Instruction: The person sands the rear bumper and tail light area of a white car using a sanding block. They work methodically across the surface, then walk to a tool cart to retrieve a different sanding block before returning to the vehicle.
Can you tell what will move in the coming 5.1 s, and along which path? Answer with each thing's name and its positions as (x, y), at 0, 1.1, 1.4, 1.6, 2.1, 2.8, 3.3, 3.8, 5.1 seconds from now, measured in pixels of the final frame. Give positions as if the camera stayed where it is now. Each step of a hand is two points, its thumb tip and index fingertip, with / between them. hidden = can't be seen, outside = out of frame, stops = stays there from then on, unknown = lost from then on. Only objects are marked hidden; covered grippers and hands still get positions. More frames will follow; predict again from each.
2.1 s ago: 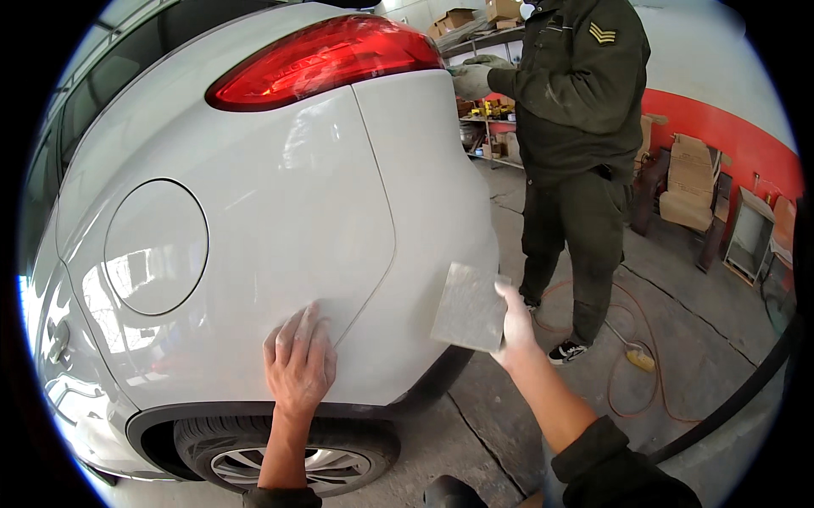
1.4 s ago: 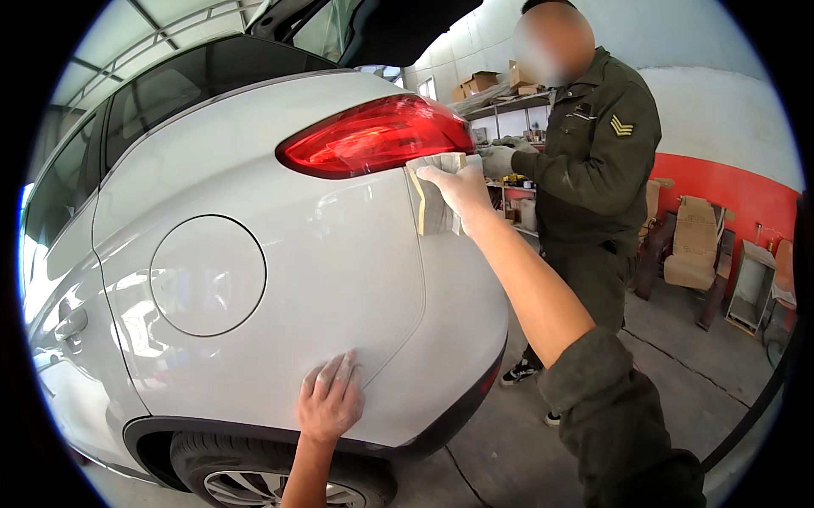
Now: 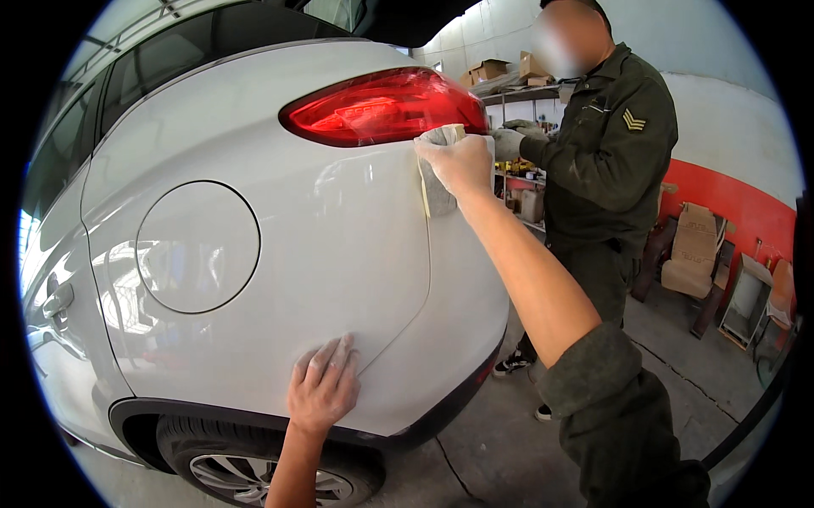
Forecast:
gray sanding pad with yellow edge: (441, 173) (447, 264) (446, 294) (473, 306) (485, 315) (454, 341) (469, 234) (468, 220) (460, 338)
left hand: (339, 371)/(351, 355) (337, 371)/(349, 355) (335, 370)/(347, 354) (336, 371)/(347, 354) (342, 373)/(349, 358) (447, 373)/(448, 354) (300, 335)/(299, 305) (300, 339)/(299, 311) (441, 355)/(420, 333)
right hand: (416, 149)/(432, 158) (432, 245)/(446, 261) (431, 278)/(441, 290) (459, 284)/(459, 287) (484, 298)/(480, 291) (453, 312)/(444, 292) (447, 202)/(446, 198) (449, 189)/(452, 185) (476, 324)/(468, 310)

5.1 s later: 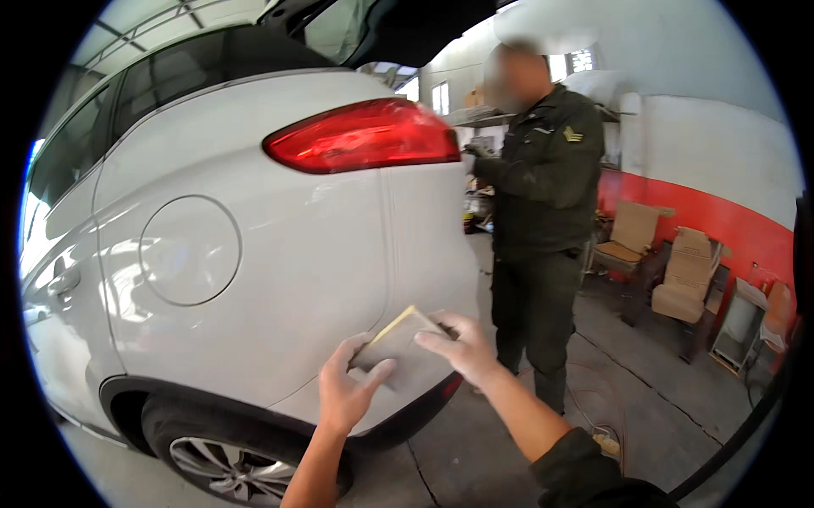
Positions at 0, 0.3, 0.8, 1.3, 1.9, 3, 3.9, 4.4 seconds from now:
gray sanding pad with yellow edge: (404, 349) (409, 351) (431, 268) (408, 198) (415, 187) (406, 200) (397, 266) hidden
left hand: (386, 363)/(369, 342) (381, 356)/(372, 342) (285, 311)/(275, 289) (244, 321)/(231, 290) (246, 314)/(235, 285) (242, 318)/(233, 286) (245, 321)/(235, 288) (276, 310)/(261, 285)
right hand: (419, 338)/(415, 325) (407, 338)/(402, 326) (427, 241)/(428, 254) (386, 168)/(392, 172) (392, 156)/(401, 157) (377, 176)/(395, 177) (390, 244)/(403, 244) unknown

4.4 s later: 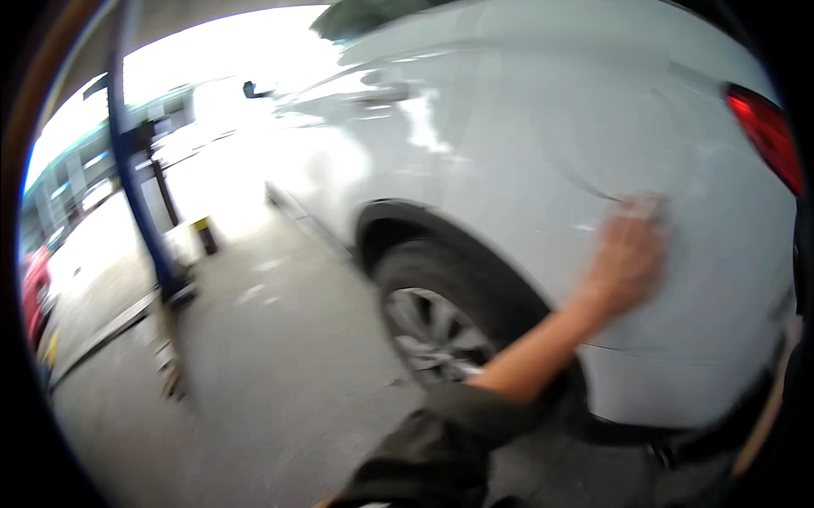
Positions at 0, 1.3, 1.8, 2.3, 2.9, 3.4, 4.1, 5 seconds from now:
gray sanding pad with yellow edge: hidden (780, 232) (765, 269) (740, 318) (701, 355) (695, 358) (709, 365) (705, 355)
left hand: (651, 257)/(655, 223) (616, 243)/(632, 210) (615, 242)/(630, 210) (614, 243)/(632, 214) (614, 245)/(634, 214) (615, 242)/(634, 213) stops

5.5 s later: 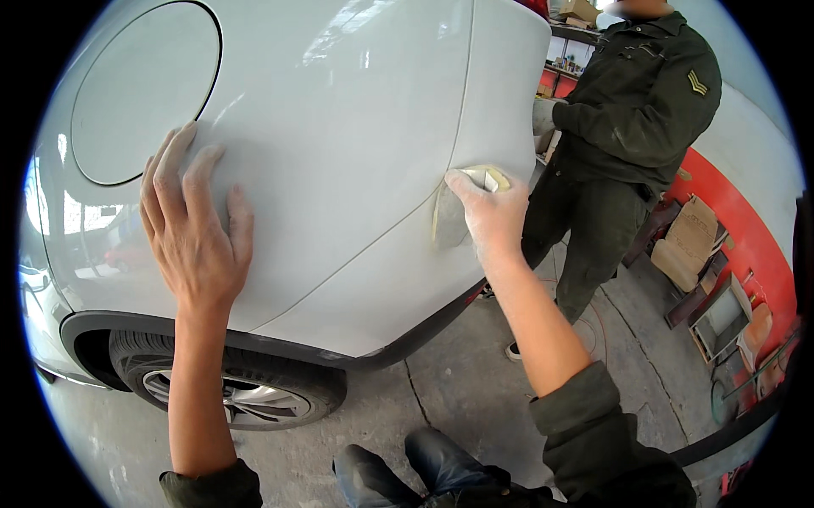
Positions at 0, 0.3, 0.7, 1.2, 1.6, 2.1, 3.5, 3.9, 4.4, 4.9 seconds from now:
gray sanding pad with yellow edge: (459, 207) (454, 220) (429, 245) (385, 284) (437, 320) (442, 303) (394, 289) (388, 298) (361, 321) (326, 346)
left hand: (218, 190)/(212, 144) (220, 189)/(215, 141) (219, 190)/(215, 143) (226, 190)/(217, 144) (260, 245)/(235, 189) (335, 339)/(312, 303) (388, 464)/(360, 453) (388, 465)/(361, 454) (383, 471)/(354, 462) (380, 476)/(351, 469)
right hand: (454, 177)/(455, 184) (452, 183)/(454, 190) (431, 202)/(431, 210) (383, 244)/(381, 253) (422, 283)/(422, 283) (450, 314)/(431, 290) (406, 290)/(375, 302) (400, 301)/(365, 307) (378, 328)/(336, 323) (342, 350)/(301, 338)

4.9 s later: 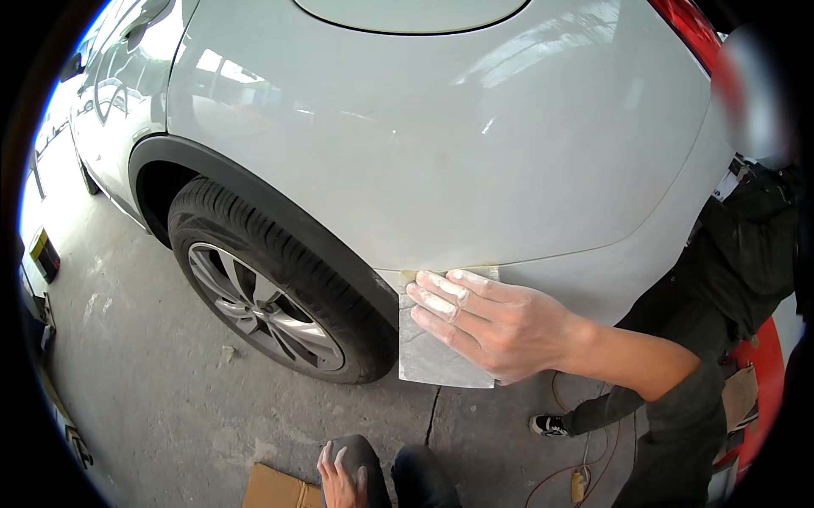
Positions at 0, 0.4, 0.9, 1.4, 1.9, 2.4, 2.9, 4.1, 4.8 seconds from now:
gray sanding pad with yellow edge: (448, 326) (411, 327) (423, 320) (467, 320) (557, 294) (597, 283) (628, 258) outside (696, 383)
left hand: (364, 468)/(342, 446) (359, 473)/(334, 451) (357, 477)/(335, 453) (346, 469)/(329, 442) (323, 465)/(306, 441) (316, 457)/(305, 432) (321, 461)/(311, 436) outside (679, 410)/(663, 399)
right hand: (461, 339)/(427, 305) (425, 341)/(391, 301) (444, 329)/(406, 305) (485, 329)/(458, 313) (553, 303)/(572, 267) (578, 294)/(611, 254) (613, 267)/(643, 228) (633, 507)/outside (705, 368)/(694, 379)

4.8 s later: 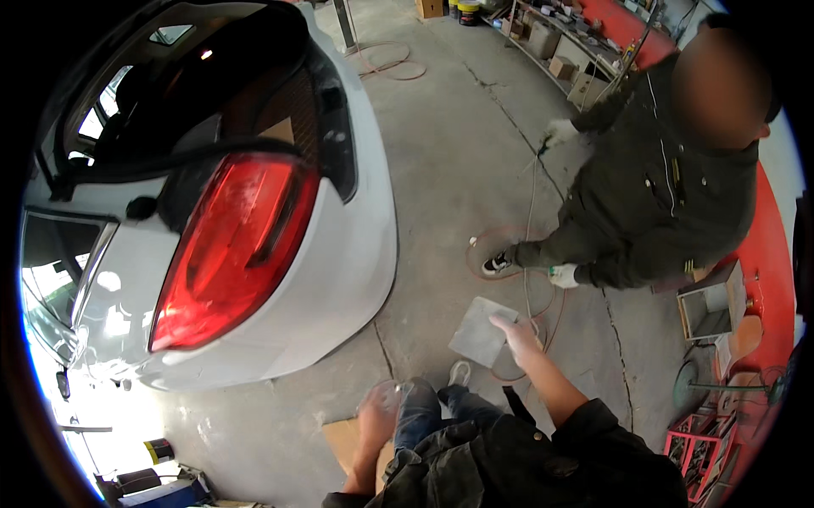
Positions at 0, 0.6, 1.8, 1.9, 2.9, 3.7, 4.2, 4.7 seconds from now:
gray sanding pad with yellow edge: (483, 331) (478, 216) (410, 54) (401, 49) hidden outside outside outside
left hand: (394, 395)/(386, 385) (473, 222)/(464, 216) (394, 44)/(395, 48) (392, 40)/(393, 44) (335, 34)/(340, 34) outside outside (365, 13)/(367, 15)
right hand: (492, 316)/(492, 319) (484, 202)/(486, 203) (484, 19)/(490, 21) (498, 10)/(506, 14) (426, 4)/(431, 8) outside outside outside

